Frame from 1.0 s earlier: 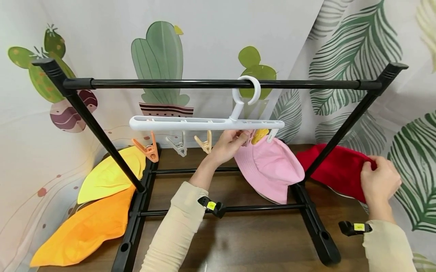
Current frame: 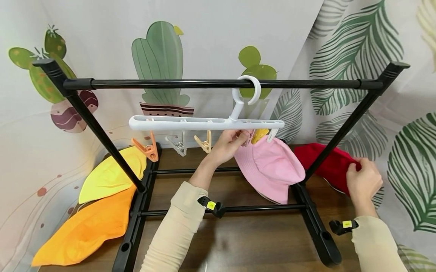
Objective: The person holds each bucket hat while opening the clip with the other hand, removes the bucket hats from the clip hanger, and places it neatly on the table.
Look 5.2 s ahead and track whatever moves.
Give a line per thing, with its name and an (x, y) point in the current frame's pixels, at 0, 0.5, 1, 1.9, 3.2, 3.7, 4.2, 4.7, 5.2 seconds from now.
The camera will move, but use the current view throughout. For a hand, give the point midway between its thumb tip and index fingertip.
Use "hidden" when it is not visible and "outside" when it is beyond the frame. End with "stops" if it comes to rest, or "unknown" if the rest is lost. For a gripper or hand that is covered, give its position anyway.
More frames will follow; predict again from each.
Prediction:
red bucket hat: (328, 165) (318, 165) (312, 162) (322, 168) (325, 168) stops
right hand: (359, 161) (339, 172) (331, 178) (324, 187) (320, 190) (321, 188) (329, 178) (335, 174) (327, 173)

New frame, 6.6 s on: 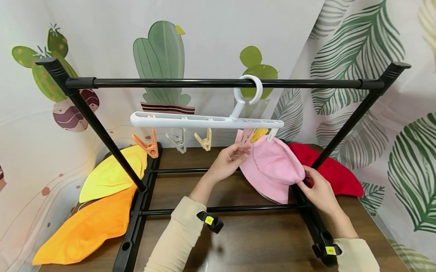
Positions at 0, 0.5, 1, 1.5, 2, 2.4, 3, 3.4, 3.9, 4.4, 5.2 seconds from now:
pink bucket hat: (271, 167) (274, 168) (277, 172) (278, 174) (279, 177) (279, 178) (279, 181) stops
left hand: (250, 152) (259, 157) (268, 158) (276, 153) (278, 147) (283, 143) (285, 143) (287, 144) (288, 142) (287, 143) (285, 145)
right hand: (301, 175) (301, 178) (303, 186) (302, 193) (299, 196) (297, 198) (295, 199) (291, 202) (289, 202) stops

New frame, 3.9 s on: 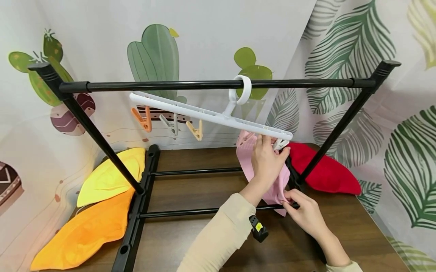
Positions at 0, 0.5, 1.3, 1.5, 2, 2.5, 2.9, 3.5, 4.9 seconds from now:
pink bucket hat: (277, 181) (276, 181) (276, 181) (277, 181) (277, 182) (277, 181) (277, 181) (278, 181) (286, 174)
white clip hanger: (225, 119) (224, 115) (223, 116) (221, 116) (218, 116) (217, 116) (217, 116) (217, 116) (212, 117)
left hand: (283, 142) (282, 142) (280, 145) (277, 142) (276, 141) (278, 147) (277, 147) (276, 145) (273, 143)
right hand: (286, 201) (284, 204) (284, 203) (285, 203) (286, 203) (286, 203) (287, 203) (293, 196) (314, 172)

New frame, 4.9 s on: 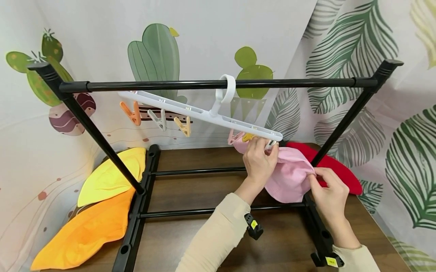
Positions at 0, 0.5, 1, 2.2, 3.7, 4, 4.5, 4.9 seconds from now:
pink bucket hat: (287, 175) (300, 186) (311, 186) (338, 191) (374, 200) (379, 198) (377, 202) (372, 210)
left hand: (274, 144) (273, 144) (273, 144) (277, 145) (284, 142) stops
right hand: (315, 173) (322, 166) (333, 165) (370, 169) (415, 178) (418, 179) (414, 184) (406, 195)

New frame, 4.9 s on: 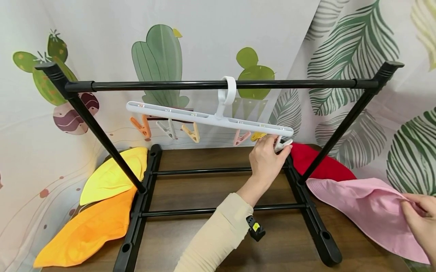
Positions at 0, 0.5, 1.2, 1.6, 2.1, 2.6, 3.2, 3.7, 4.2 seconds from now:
pink bucket hat: (373, 211) (368, 216) (353, 216) (341, 209) (342, 213) (346, 215) (347, 217) (348, 217) hidden
white clip hanger: (219, 119) (219, 120) (220, 120) (223, 120) (227, 120) stops
left hand: (286, 142) (288, 141) (287, 142) (287, 141) (287, 140) (284, 146) (273, 160) (261, 171) (246, 182)
right hand: (406, 195) (396, 209) (377, 228) (364, 236) (356, 242) (352, 246) (347, 248) (349, 249) unknown

